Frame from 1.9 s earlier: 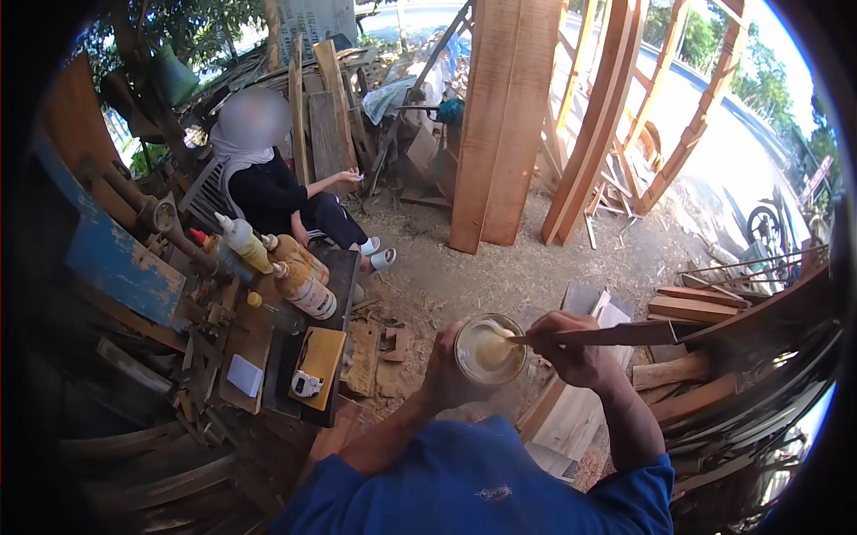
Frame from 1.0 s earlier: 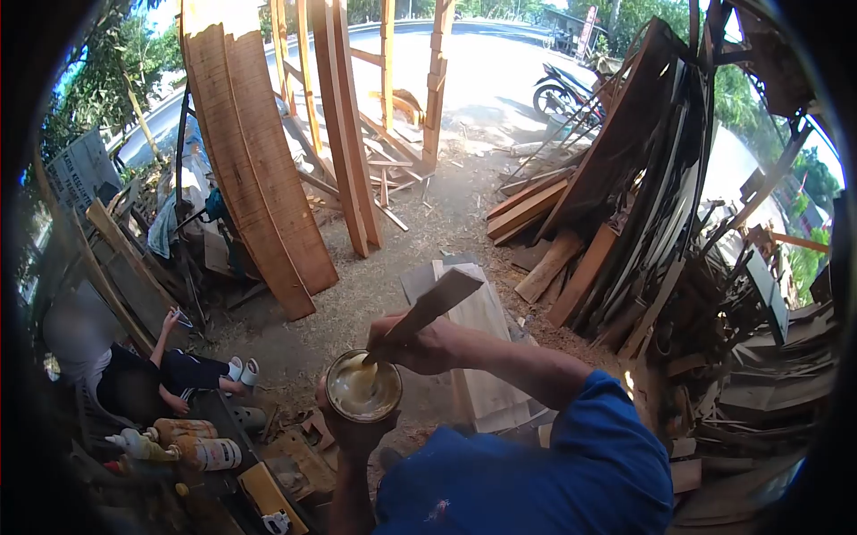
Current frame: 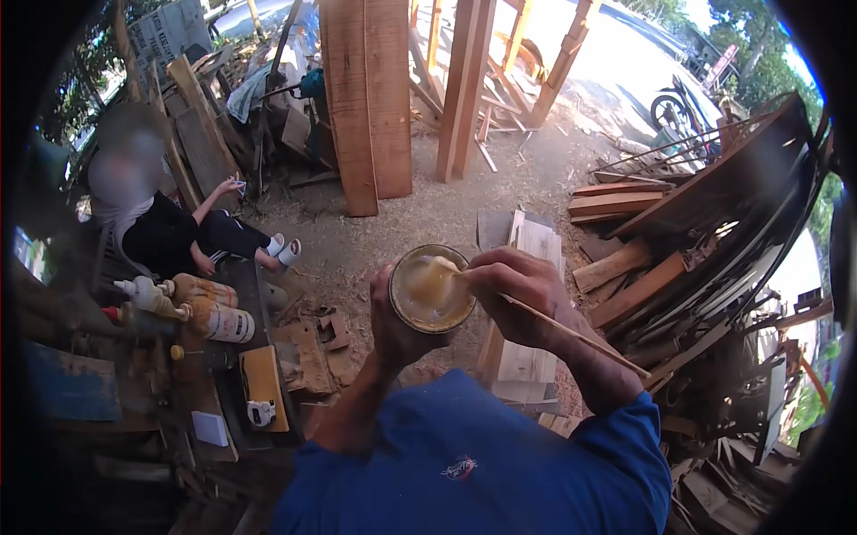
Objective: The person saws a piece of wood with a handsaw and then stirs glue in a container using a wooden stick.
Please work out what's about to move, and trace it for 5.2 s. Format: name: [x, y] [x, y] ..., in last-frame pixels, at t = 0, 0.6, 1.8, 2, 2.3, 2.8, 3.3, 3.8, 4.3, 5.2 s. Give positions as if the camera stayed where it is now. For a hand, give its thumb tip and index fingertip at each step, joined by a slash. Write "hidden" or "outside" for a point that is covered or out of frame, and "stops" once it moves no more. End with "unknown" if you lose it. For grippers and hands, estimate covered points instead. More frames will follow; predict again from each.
round metal can of glue: [433, 288] [437, 298] [434, 303] [433, 308] [440, 310] [442, 297] [445, 300] [452, 295] [388, 251] [303, 233]
flat wooden stirring stick: [552, 322] [553, 308] [547, 308] [551, 277] [532, 292] [557, 269] [559, 286] [547, 285] [439, 200] [326, 172]
left hand: [457, 320]/[390, 266] [459, 328]/[397, 276] [458, 332]/[394, 280] [453, 334]/[391, 282] [456, 335]/[404, 283] [462, 333]/[409, 275] [468, 329]/[418, 276] [480, 327]/[421, 279] [410, 274]/[360, 229] [338, 245]/[266, 227]
right hand: [473, 288]/[471, 282] [473, 304]/[470, 292] [462, 308]/[457, 300] [481, 287]/[479, 283] [488, 296]/[483, 296] [508, 267]/[507, 255] [490, 287]/[493, 273] [477, 298]/[475, 294] [388, 226]/[384, 221] [289, 212]/[284, 210]

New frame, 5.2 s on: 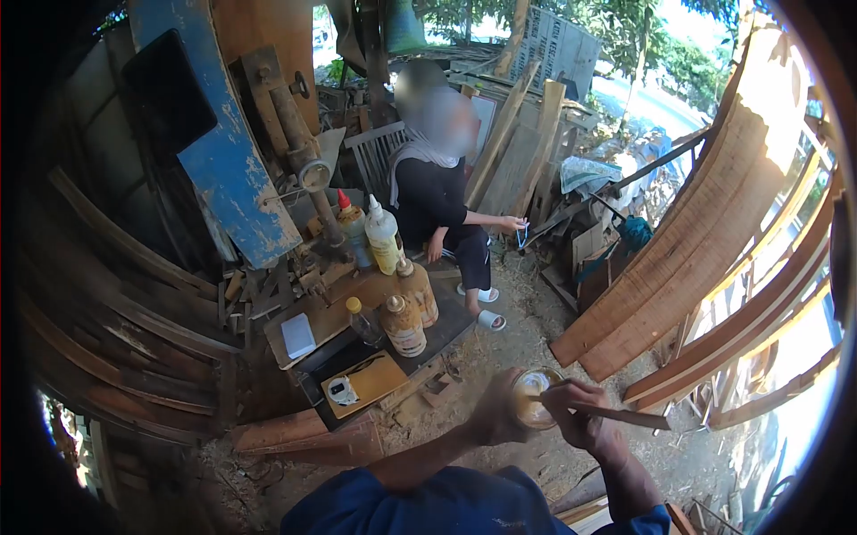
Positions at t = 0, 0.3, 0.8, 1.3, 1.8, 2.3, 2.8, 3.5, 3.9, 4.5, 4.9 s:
round metal can of glue: [534, 399] [566, 399] [578, 387] [590, 390] [594, 402] [600, 413] [594, 412] [603, 419] [597, 415] [589, 420] [589, 410]
flat wooden stirring stick: [600, 412] [636, 414] [669, 389] [682, 396] [684, 416] [673, 428] [652, 442] [670, 423] [675, 422] [653, 429] [638, 439]
left hand: [539, 431]/[522, 362] [573, 430]/[551, 368] [582, 422]/[564, 362] [589, 427]/[581, 362] [586, 439]/[588, 372] [589, 446]/[595, 378] [588, 444]/[592, 381] [593, 442]/[597, 387] [593, 452]/[594, 385] [585, 447]/[588, 393] [580, 442]/[591, 387]
right hand: [551, 397]/[551, 394] [587, 404]/[587, 399] [618, 392]/[617, 387] [627, 399]/[628, 392] [631, 409]/[633, 402] [633, 412]/[635, 407] [620, 419]/[622, 416] [632, 412]/[634, 407] [630, 418]/[632, 413] [632, 419]/[634, 414] [622, 440]/[630, 434]

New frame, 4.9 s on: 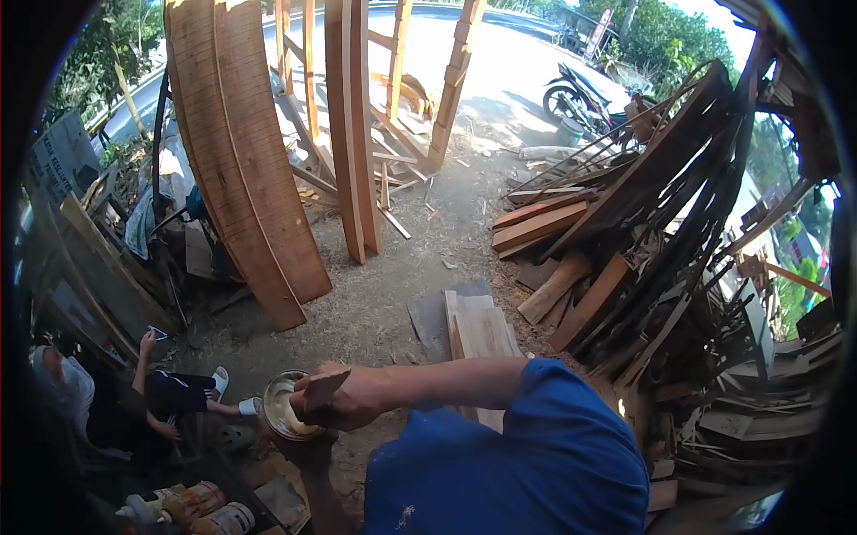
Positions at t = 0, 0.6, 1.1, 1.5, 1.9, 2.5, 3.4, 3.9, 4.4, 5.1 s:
round metal can of glue: [291, 407] [292, 398] [293, 399] [282, 405] [283, 408] [287, 399] [294, 421] [318, 477] [337, 494] [323, 426]
flat wooden stirring stick: [319, 393] [320, 389] [313, 364] [311, 371] [294, 406] [347, 380] [303, 339] [308, 419] [319, 446] [308, 360]
left hand: [331, 416]/[261, 405] [337, 408]/[268, 393] [329, 406]/[261, 396] [323, 411]/[248, 404] [330, 417]/[260, 407] [326, 407]/[256, 397] [331, 402]/[265, 429] [359, 457]/[290, 484] [369, 478]/[313, 504] [363, 414]/[284, 439]
right hand: [311, 419]/[307, 406] [310, 406]/[299, 391] [300, 394]/[297, 378] [295, 403]/[292, 389] [302, 415]/[291, 403] [302, 406]/[297, 405] [301, 394]/[292, 397] [316, 461]/[307, 470] [329, 491]/[321, 497] [313, 411]/[309, 413]

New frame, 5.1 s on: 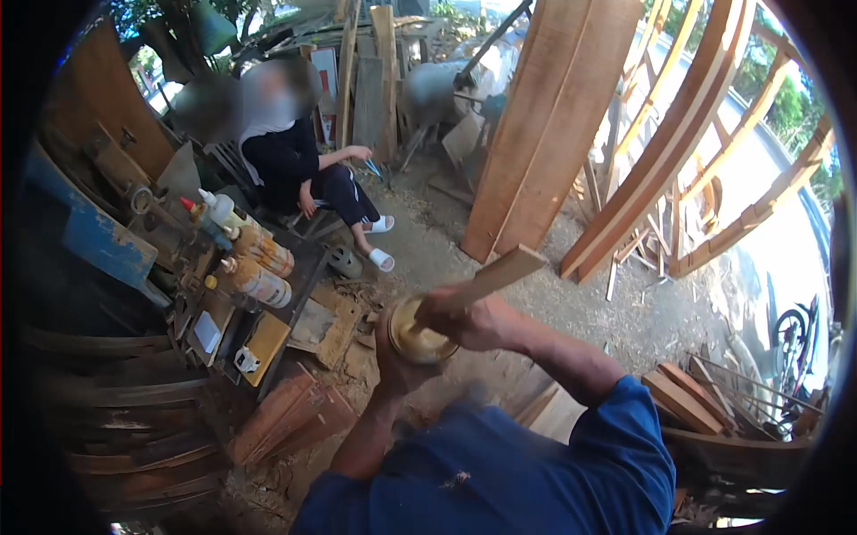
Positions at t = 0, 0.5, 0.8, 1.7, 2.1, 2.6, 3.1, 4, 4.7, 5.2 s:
round metal can of glue: [420, 330] [492, 294] [478, 295] [406, 323] [391, 315] [421, 325] [430, 313] [404, 287] [427, 314] [428, 343]
flat wooden stirring stick: [477, 288] [569, 293] [525, 306] [442, 319] [444, 323] [442, 319] [474, 290] [468, 243] [474, 290] [477, 317]
left hand: [451, 358]/[387, 304] [517, 336]/[475, 271] [503, 337]/[462, 274] [429, 355]/[386, 296] [424, 347]/[366, 296] [435, 348]/[401, 307] [450, 339]/[411, 299] [427, 321]/[377, 273] [445, 336]/[400, 301] [440, 348]/[405, 321]
right hand: [434, 316]/[430, 314] [522, 300]/[523, 291] [508, 318]/[516, 309] [420, 337]/[427, 324] [399, 340]/[404, 333] [418, 324]/[422, 321] [450, 310]/[456, 304] [428, 280]/[425, 275] [489, 268]/[483, 259] [483, 316]/[473, 311]

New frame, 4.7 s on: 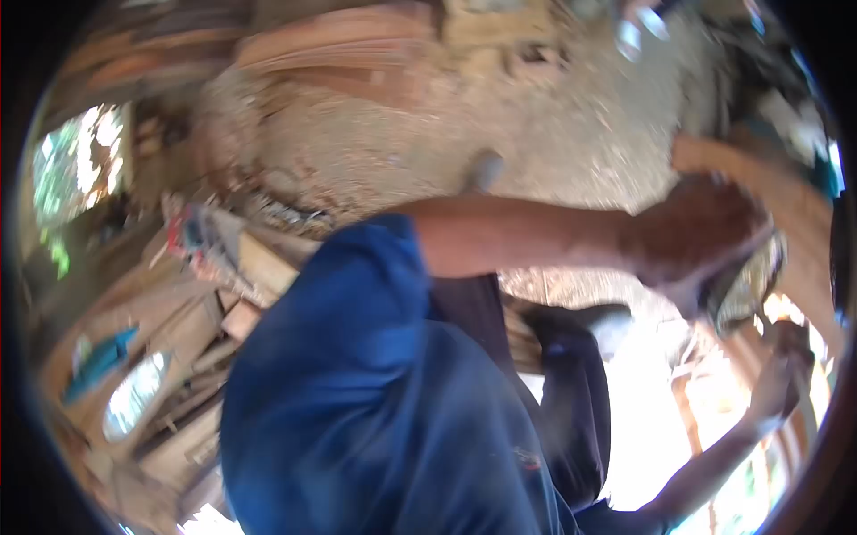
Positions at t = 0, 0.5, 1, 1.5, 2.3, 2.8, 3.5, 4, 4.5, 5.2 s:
round metal can of glue: [741, 281] [691, 297] [673, 376] [613, 389] [637, 458] [637, 440] [615, 422] [596, 457] [610, 445] [619, 451]
flat wooden stirring stick: [773, 372] [728, 360] [704, 500] [633, 480] outside outside [630, 528] outside outside [621, 532]
left hand: [695, 304]/[764, 223] [679, 309]/[736, 251] [621, 411]/[712, 326] [581, 405]/[645, 365] [595, 456]/[676, 455] [595, 444]/[679, 419] [570, 429]/[650, 403] [553, 458]/[629, 445] [572, 444]/[648, 435] [577, 451]/[655, 445]
right hand: [782, 355]/[790, 334] [735, 383]/[738, 355] [686, 463]/[692, 457] [611, 481]/[627, 480] [629, 533]/[636, 526] [639, 495]/[647, 495] [622, 493]/[629, 495] [600, 519]/[608, 519] [616, 510]/[624, 510] [621, 511]/[626, 511]

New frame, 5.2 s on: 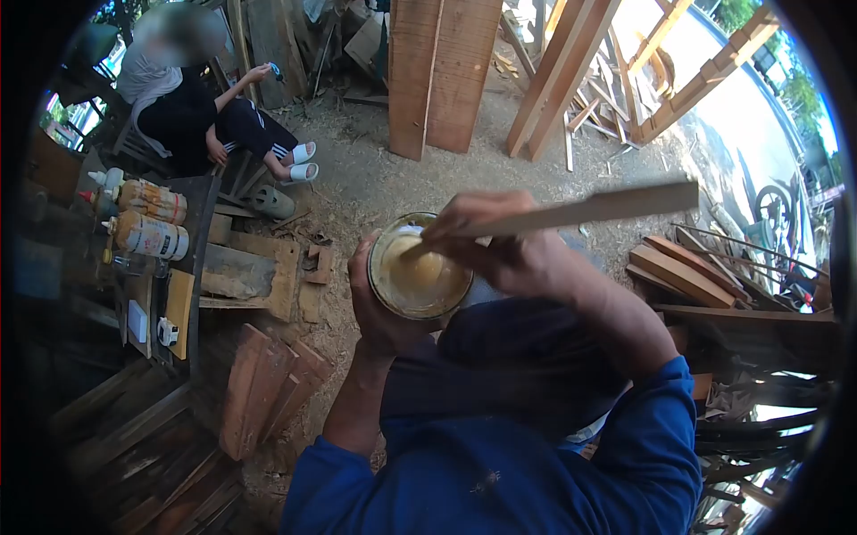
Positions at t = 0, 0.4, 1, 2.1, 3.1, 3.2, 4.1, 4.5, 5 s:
round metal can of glue: [419, 266] [393, 250] [418, 272] [416, 274] [426, 266] [412, 256] [395, 256] [292, 236] [159, 286]
flat wooden stirring stick: [552, 218] [560, 256] [527, 268] [547, 281] [577, 279] [575, 236] [494, 253] [285, 209] [132, 260]
left hand: [453, 307]/[361, 240] [439, 296]/[350, 229] [451, 309]/[367, 241] [445, 307]/[352, 242] [462, 317]/[371, 231] [455, 309]/[360, 230] [433, 289]/[355, 232] [300, 238]/[266, 231] [172, 290]/[141, 280]
right hand: [448, 251]/[449, 243] [446, 270]/[445, 260] [438, 274]/[431, 268] [444, 268]/[438, 257] [464, 268]/[457, 254] [470, 247]/[464, 233] [435, 261]/[425, 253] [270, 195]/[284, 195] [116, 263]/[132, 246]

